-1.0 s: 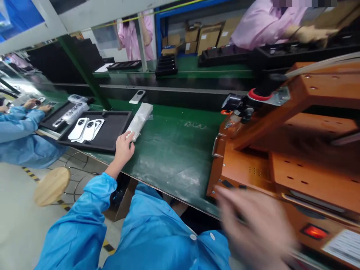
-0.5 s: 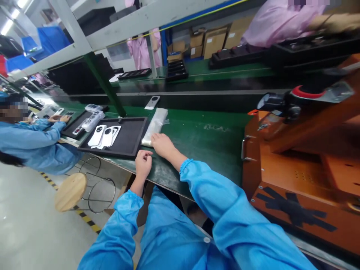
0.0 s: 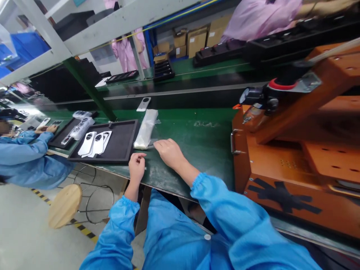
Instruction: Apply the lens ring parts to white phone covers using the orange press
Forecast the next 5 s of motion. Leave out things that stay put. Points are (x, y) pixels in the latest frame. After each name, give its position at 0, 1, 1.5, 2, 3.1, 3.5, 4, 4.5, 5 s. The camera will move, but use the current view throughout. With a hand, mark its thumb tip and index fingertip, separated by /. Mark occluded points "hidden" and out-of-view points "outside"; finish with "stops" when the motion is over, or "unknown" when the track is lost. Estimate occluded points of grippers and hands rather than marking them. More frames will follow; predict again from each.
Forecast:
white phone cover with black lens ring: (144, 104) (149, 99) (145, 94) (140, 88) (140, 142) (165, 153) stops
clear plastic film strip: (152, 144) (197, 168) (197, 168) (197, 168) (199, 172) (199, 177) (216, 182) (197, 170) (202, 178)
small metal blade: hidden hidden hidden (188, 185) hidden hidden hidden (212, 192) (204, 186)
left hand: (141, 158)/(145, 156) (155, 99)/(149, 99) unknown

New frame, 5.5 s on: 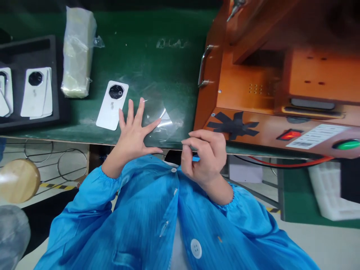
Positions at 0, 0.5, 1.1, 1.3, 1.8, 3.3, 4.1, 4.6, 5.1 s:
white phone cover with black lens ring: (112, 105) (112, 105) (113, 108) (117, 120) (124, 128) (122, 129) (236, 180) outside (299, 70)
white phone cover with black lens ring: hidden hidden hidden hidden hidden hidden hidden outside (195, 152)
clear plastic film strip: (159, 121) (143, 116) (125, 115) (158, 101) stops
left hand: (163, 154)/(161, 121) (151, 140)/(150, 140) (111, 125)/(114, 115) (129, 140)/(122, 127) (136, 148)/(131, 135) (135, 150)/(130, 135) outside/(341, 50) outside (208, 149)/(190, 147)
right hand: (185, 145)/(181, 142) (163, 139)/(157, 137) (142, 121)/(145, 127) (130, 105)/(135, 111) (116, 112)/(121, 117) (123, 110)/(121, 104) (269, 215)/(253, 201) outside/(349, 127) (322, 87)/(292, 79)

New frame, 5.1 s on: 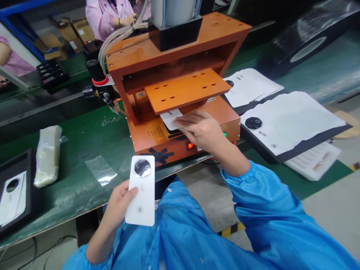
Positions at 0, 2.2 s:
white phone cover with black lens ring: (141, 191) (159, 189)
left hand: (141, 187)/(143, 186) (151, 193)/(149, 201)

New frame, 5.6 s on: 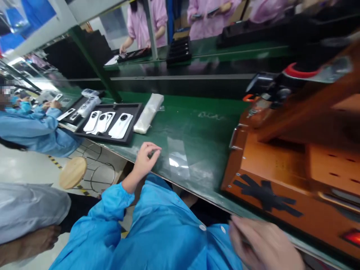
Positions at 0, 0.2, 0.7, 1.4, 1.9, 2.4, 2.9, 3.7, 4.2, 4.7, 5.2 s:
white phone cover with black lens ring: (120, 124) (121, 123) (134, 132) (152, 146) (152, 146) (152, 146) (152, 146) (154, 145) (155, 148) (168, 163) (169, 163)
clear plastic film strip: (178, 156) (178, 156) (178, 156) (183, 154) (183, 153) (183, 154) (185, 164) (186, 150) stops
left hand: (155, 147)/(156, 148) (129, 127)/(127, 127) unknown
right hand: (221, 212)/(216, 207) (201, 201)/(192, 197) (182, 184)/(183, 174) (186, 174)/(185, 164) (184, 154)/(181, 153) (185, 160)/(181, 157) (201, 165)/(198, 164) (182, 152)/(180, 153) (164, 150)/(168, 156) (166, 148)/(168, 153) (169, 149)/(169, 153)

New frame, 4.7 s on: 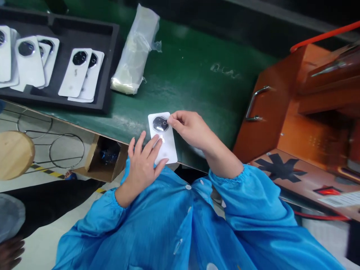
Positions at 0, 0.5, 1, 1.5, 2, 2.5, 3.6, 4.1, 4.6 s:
white phone cover with black lens ring: (163, 137) (163, 137) (163, 137) (162, 138) (153, 138) (319, 215) (349, 147) (322, 134) (326, 132)
left hand: (167, 159)/(164, 141) (166, 158)/(165, 140) (166, 158)/(164, 140) (165, 158)/(163, 140) (132, 146)/(138, 131) outside unknown
right hand: (168, 119)/(171, 127) (169, 120)/(169, 126) (170, 120)/(170, 125) (165, 120)/(169, 122) (160, 162)/(156, 150) outside outside (346, 114)/(354, 104) unknown

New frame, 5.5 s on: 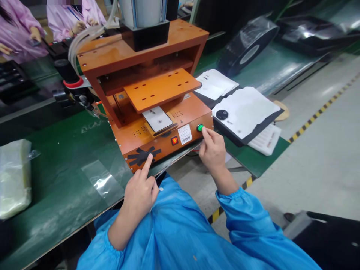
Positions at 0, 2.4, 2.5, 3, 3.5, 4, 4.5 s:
clear plastic film strip: (102, 182) (102, 182) (102, 182) (102, 182) (101, 188) (104, 192) (93, 196)
left hand: (152, 181)/(152, 190) (76, 197)/(83, 193) (73, 194)/(79, 190) (92, 183)/(94, 176) (101, 177)/(100, 175) (108, 179)/(102, 168) (40, 202)/(42, 188)

